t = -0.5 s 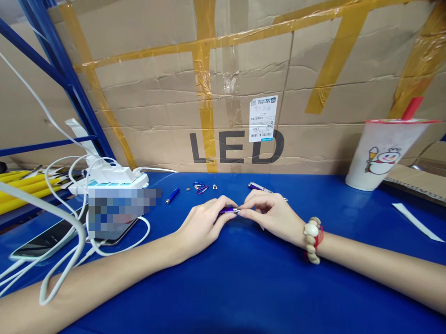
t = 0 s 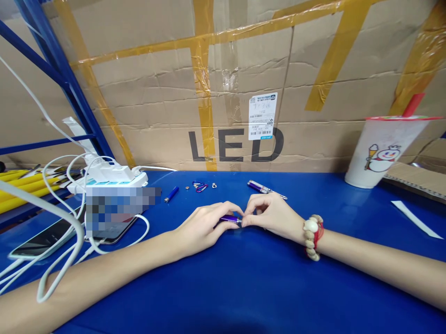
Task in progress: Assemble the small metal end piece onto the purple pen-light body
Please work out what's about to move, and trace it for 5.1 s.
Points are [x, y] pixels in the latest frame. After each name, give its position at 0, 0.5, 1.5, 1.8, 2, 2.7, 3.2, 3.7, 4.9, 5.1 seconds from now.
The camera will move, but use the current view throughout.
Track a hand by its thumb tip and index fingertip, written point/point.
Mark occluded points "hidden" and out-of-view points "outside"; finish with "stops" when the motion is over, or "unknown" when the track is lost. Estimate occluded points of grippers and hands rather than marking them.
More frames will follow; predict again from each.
purple pen-light body: [230, 219] [228, 213] [227, 214] [227, 212] [227, 212] [227, 217] [227, 217] [227, 216] [226, 208] [226, 207]
small metal end piece: [240, 221] [237, 212] [238, 213] [238, 211] [239, 212] [237, 218] [237, 217] [237, 216] [235, 207] [233, 204]
left hand: [237, 225]/[242, 217] [235, 215]/[238, 211] [236, 216]/[234, 216] [235, 214]/[237, 208] [235, 215]/[234, 211] [232, 218]/[232, 219] [232, 218]/[229, 221] [233, 217]/[233, 218] [229, 210]/[235, 205] [228, 209]/[233, 205]
right hand: [237, 222]/[244, 222] [236, 213]/[243, 211] [242, 210]/[241, 216] [242, 209]/[240, 214] [240, 210]/[241, 216] [234, 221]/[243, 221] [234, 220]/[246, 222] [234, 216]/[247, 222] [233, 215]/[238, 207] [236, 208]/[234, 203]

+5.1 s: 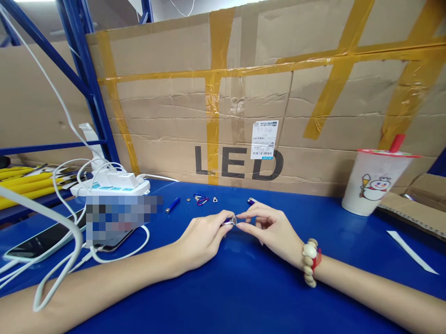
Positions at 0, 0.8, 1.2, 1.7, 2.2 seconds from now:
purple pen-light body: [227, 223] [228, 230] stops
small metal end piece: [235, 221] [237, 230] [236, 233] [238, 231] [240, 229]
left hand: [230, 225]/[234, 222] [232, 231]/[233, 232] [233, 234]/[231, 235] [236, 234]/[234, 234] [235, 231]/[239, 222]
right hand: [237, 225]/[235, 219] [236, 232]/[239, 230] [235, 238]/[243, 239] [235, 230]/[240, 255] [238, 222]/[245, 248]

